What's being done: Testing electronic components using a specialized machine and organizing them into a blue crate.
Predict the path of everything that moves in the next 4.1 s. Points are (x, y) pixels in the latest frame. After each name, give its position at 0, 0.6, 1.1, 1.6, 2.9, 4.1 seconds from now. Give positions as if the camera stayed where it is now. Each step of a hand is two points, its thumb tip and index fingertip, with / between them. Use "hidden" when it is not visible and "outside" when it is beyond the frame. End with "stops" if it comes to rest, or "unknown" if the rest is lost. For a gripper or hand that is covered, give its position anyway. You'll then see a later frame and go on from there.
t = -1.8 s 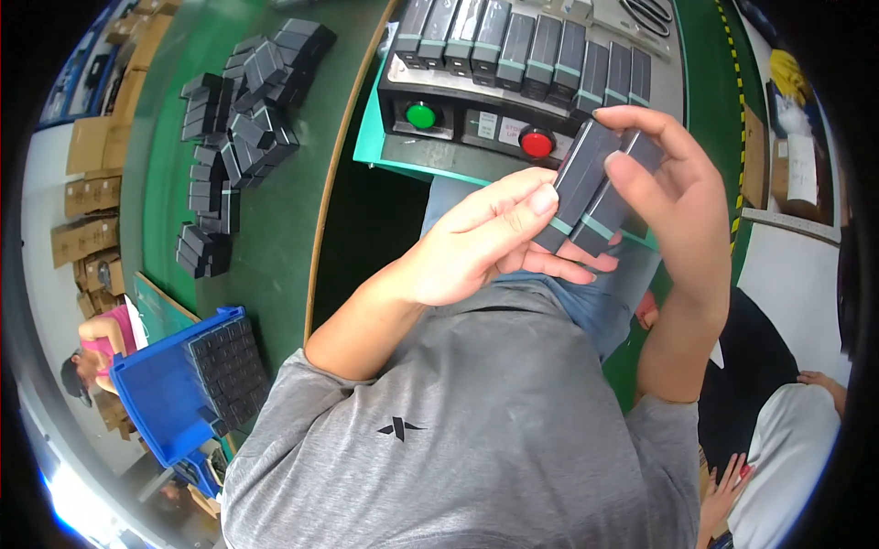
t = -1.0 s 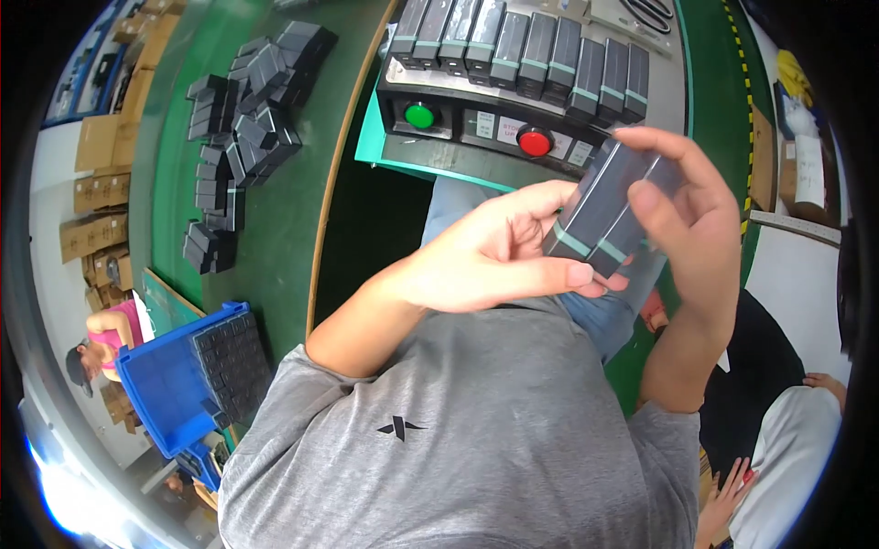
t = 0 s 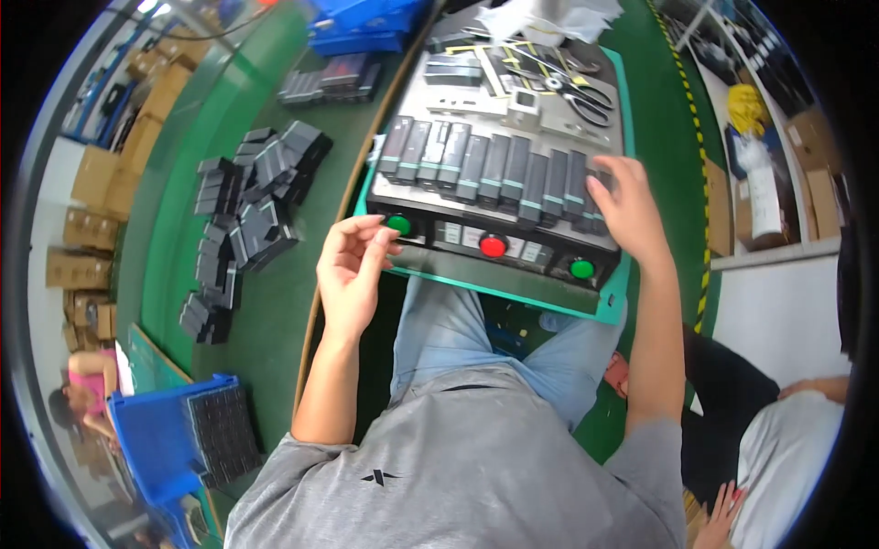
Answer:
pair of black power banks with teal bands: (452, 70) (451, 68) (451, 34) hidden (458, 355) (481, 374)
black power bank with teal band: hidden hidden hidden hidden (552, 346) (573, 395)
left hand: (383, 234)/(378, 219) (452, 76)/(450, 43) (463, 52)/(445, 32) (447, 50)/(445, 31) (459, 357)/(499, 331) (500, 400)/(513, 361)
right hand: (595, 179)/(599, 162) (570, 324)/(563, 322) (536, 349)/(531, 350) (532, 355)/(526, 354) (600, 333)/(570, 304) (575, 436)/(599, 413)

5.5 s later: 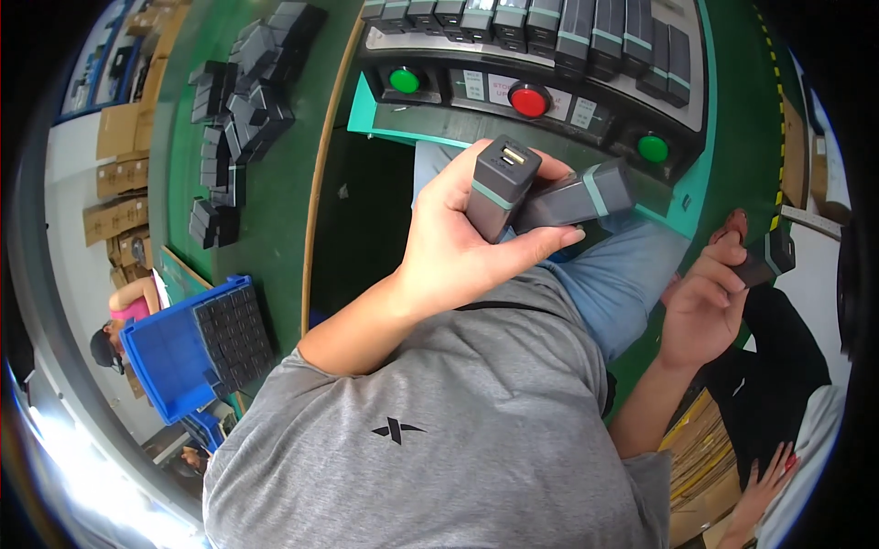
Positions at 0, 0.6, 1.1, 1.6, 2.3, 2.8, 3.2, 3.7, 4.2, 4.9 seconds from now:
pair of black power banks with teal bands: (536, 192) (588, 212) (637, 234) (694, 250) (775, 204) (766, 93) (711, 22) (779, 83) (743, 33) outside
black power bank with teal band: (760, 261) (680, 240) (728, 247) (749, 275) (807, 245) hidden hidden hidden hidden hidden
left hand: (568, 238)/(555, 174) (587, 254)/(596, 189) (615, 259)/(633, 192) (640, 256)/(692, 208) (751, 225)/(752, 185) (758, 129)/(743, 77) (735, 94)/(712, 31) (769, 151)/(771, 94) (765, 127)/(767, 75) outside
right hand: (744, 288)/(737, 243) (658, 272)/(660, 200) (689, 261)/(703, 187) (733, 281)/(737, 225) (780, 222)/(769, 207) (792, 126)/(779, 96) (765, 70)/(741, 38) (779, 124)/(774, 67) (775, 138)/(781, 70) (643, 250)/(643, 230)

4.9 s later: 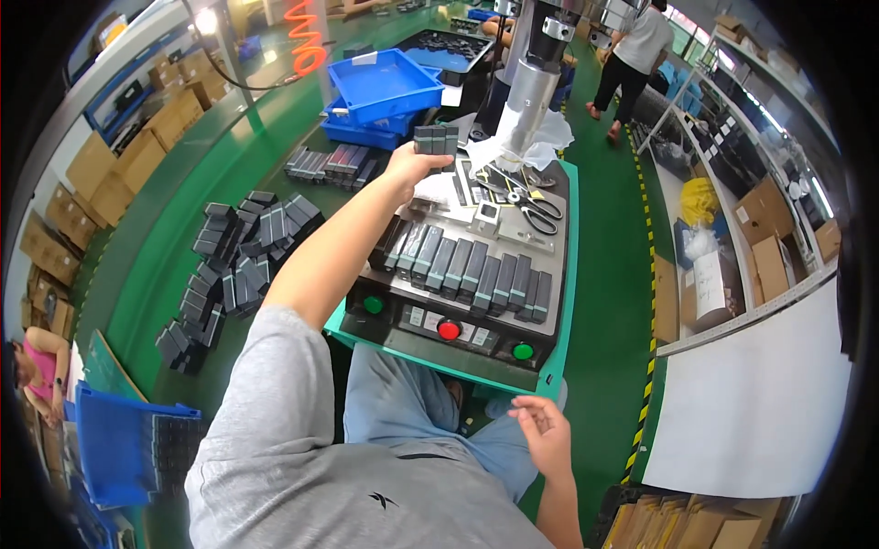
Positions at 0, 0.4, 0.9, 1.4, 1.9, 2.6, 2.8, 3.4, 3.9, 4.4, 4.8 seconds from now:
pair of black power banks with teal bands: (430, 140) (452, 142) (458, 171) (467, 164) (466, 165) (447, 178) stops
black power bank with teal band: (450, 140) (468, 147) (469, 166) (474, 162) (471, 159) (455, 169) stops
black power bank with teal band: hidden hidden hidden hidden hidden hidden (275, 217) (443, 325) (541, 226) (501, 198) (496, 204)
left hand: (452, 162)/(447, 151) (466, 168)/(465, 159) (457, 188)/(449, 181) (463, 180)/(446, 157) (464, 182)/(451, 159) (297, 228)/(290, 177) (285, 243)/(283, 195) (414, 266)/(452, 324) (371, 311)/(373, 310) (374, 307)/(373, 301) (382, 321)/(381, 310)
right hand: (521, 413)/(520, 401) (509, 433)/(508, 425) (499, 439)/(497, 434) (501, 436)/(499, 431) (499, 426)/(496, 420) (495, 424)/(490, 419) (486, 416)/(482, 411) (466, 335)/(468, 300) (548, 230)/(552, 217) (504, 202)/(512, 180) (553, 282)/(549, 285)

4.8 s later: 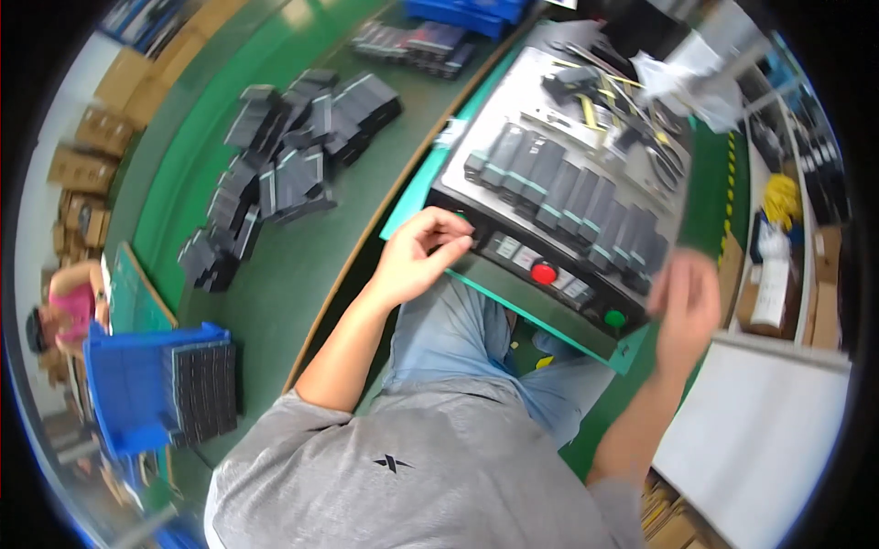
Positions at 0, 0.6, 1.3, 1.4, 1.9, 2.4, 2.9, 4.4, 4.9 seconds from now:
black power bank with teal band: (628, 140) (628, 140) (628, 140) (628, 140) (646, 136) (702, 313) (665, 351) (611, 341) (584, 348)
black power bank with teal band: hidden hidden (359, 95) (384, 115) (521, 173) (535, 157) (534, 165) hidden (618, 148)
left hand: (465, 244)/(465, 230) (334, 111)/(315, 95) (329, 101)/(338, 91) (352, 115)/(371, 104) (499, 153)/(509, 123) (564, 95)/(595, 104) (568, 118)/(610, 162) (531, 145)/(522, 156) (485, 310)/(496, 292)
right hand: (679, 261)/(671, 260) (595, 344)/(594, 339) (681, 240)/(682, 222) (671, 194)/(677, 173) (657, 134)/(659, 121) (726, 323)/(722, 293) (695, 358)/(687, 332) (624, 345)/(632, 325) (588, 353)/(596, 331)

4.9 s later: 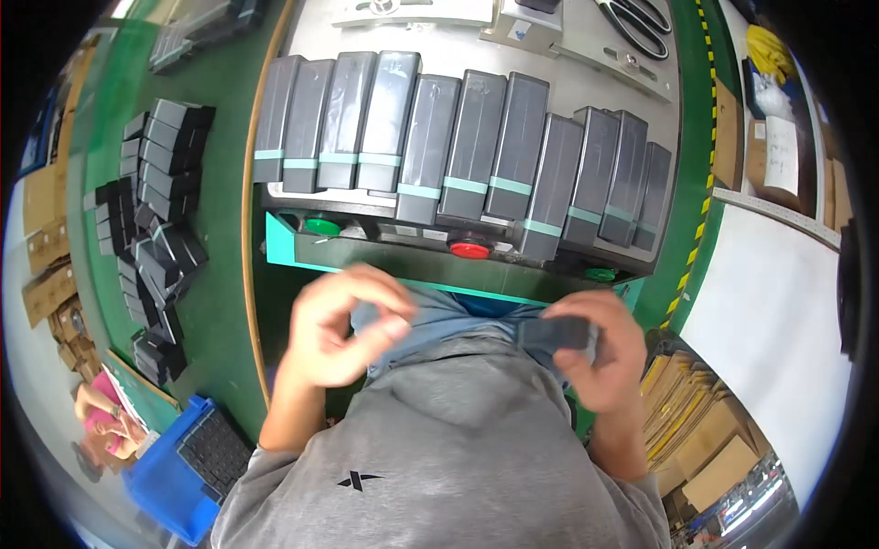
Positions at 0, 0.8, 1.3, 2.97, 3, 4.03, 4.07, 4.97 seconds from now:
black power bank with teal band: (555, 334) (459, 295) (439, 280) (294, 420) (294, 417) (202, 454) (200, 452) (193, 445)
black power bank with teal band: (538, 4) (538, 4) outside (283, 413) (281, 410) (206, 465) (204, 463) (198, 461)
blue plastic crate: (185, 469) (185, 469) (185, 469) (185, 469) (185, 469) (166, 418) (164, 415) (168, 392)
bunch of black power banks with teal bands: (308, 124) (308, 124) (308, 124) (308, 124) (308, 124) (308, 124) (308, 124) (337, 68)
left hand: (399, 329)/(402, 304) (462, 319)/(476, 279) (447, 323)/(462, 276) (210, 496)/(216, 487) (209, 514)/(211, 509) (167, 476)/(158, 455) (166, 473)/(157, 452) (171, 471)/(158, 452)
right hand: (558, 350)/(571, 303) (642, 62)/(644, 19) outside (299, 435)/(261, 419) (297, 433)/(261, 414) (219, 485)/(188, 452) (219, 485)/(187, 450) (314, 131)/(298, 71)

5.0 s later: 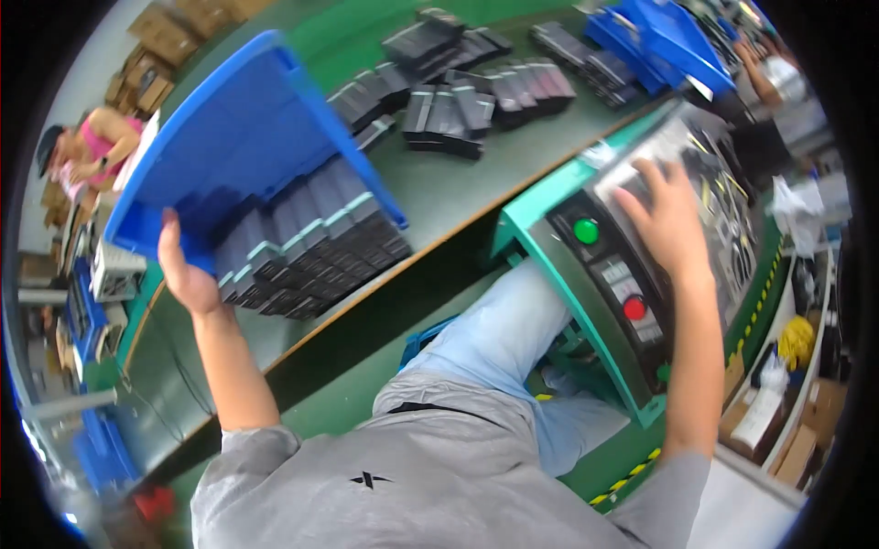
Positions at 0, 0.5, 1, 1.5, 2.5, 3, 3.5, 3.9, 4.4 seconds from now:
blue plastic crate: (254, 178) (277, 174) (270, 159) (277, 168) (265, 179) (264, 178) (259, 181) (272, 175) (261, 156)
bunch of black power banks with teal bands: (657, 185) (610, 165) (313, 235) (320, 220) (311, 198) (311, 198) (311, 198) (311, 198) hidden
bunch of black power banks with teal bands: (672, 225) (672, 225) (672, 225) (672, 225) (652, 201) (644, 202) (650, 188) (475, 162) (290, 228)
left hand: (163, 225)/(169, 197) (192, 206)/(188, 175) (200, 209)/(206, 182) (209, 215)/(211, 193) (178, 214)/(188, 190) (173, 223)/(181, 195) (174, 232)/(182, 203) (176, 214)/(189, 186) (167, 221)/(205, 184)
right hand: (626, 194)/(641, 165) (586, 185)/(593, 110) (337, 292)/(277, 239) (343, 295)/(280, 231) (620, 224)/(645, 181) (598, 200)/(628, 154) (624, 195)/(647, 160) (441, 302)/(427, 114) (285, 274)/(242, 182)

